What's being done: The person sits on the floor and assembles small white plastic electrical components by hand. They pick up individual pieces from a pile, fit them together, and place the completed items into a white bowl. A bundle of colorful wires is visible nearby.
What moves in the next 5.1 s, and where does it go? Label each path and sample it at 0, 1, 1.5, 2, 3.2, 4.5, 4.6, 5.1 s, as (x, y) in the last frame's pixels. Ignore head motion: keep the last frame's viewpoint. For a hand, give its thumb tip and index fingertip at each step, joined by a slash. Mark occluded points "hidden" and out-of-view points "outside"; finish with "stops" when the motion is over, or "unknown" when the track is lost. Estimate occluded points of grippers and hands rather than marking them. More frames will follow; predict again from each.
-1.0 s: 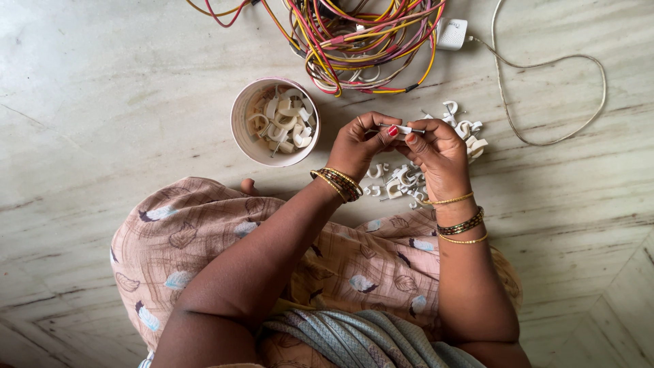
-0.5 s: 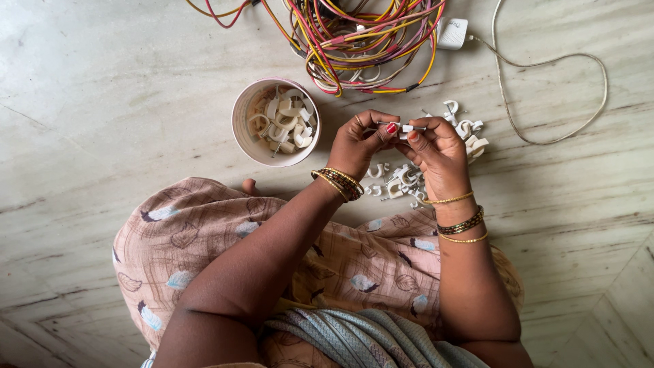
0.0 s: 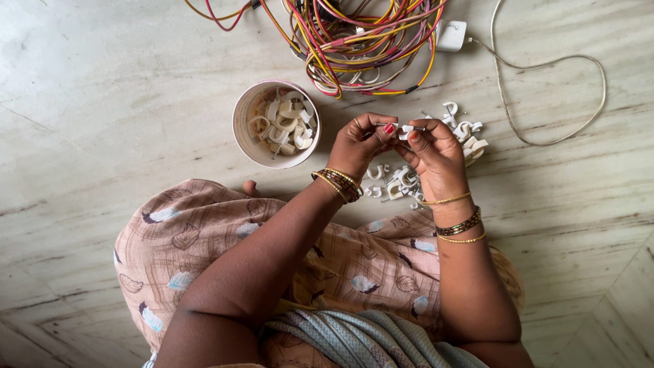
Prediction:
small white plastic cable clip: hidden hidden hidden hidden (404, 161) (415, 133) (411, 134) (405, 133)
small metal nail: hidden hidden hidden hidden (375, 160) (392, 125) (395, 125) (400, 128)
left hand: (387, 128)/(393, 123) (392, 130)/(397, 124) (402, 133)/(404, 124) (277, 121)/(278, 121) (372, 189)/(373, 186) (387, 132)/(387, 127) stops
right hand: (414, 135)/(414, 124) (409, 136)/(411, 125) (426, 133)/(424, 122) (395, 149)/(394, 138) (403, 164)/(405, 160) (413, 143)/(414, 126) (413, 141)/(414, 126) (413, 137)/(411, 133)

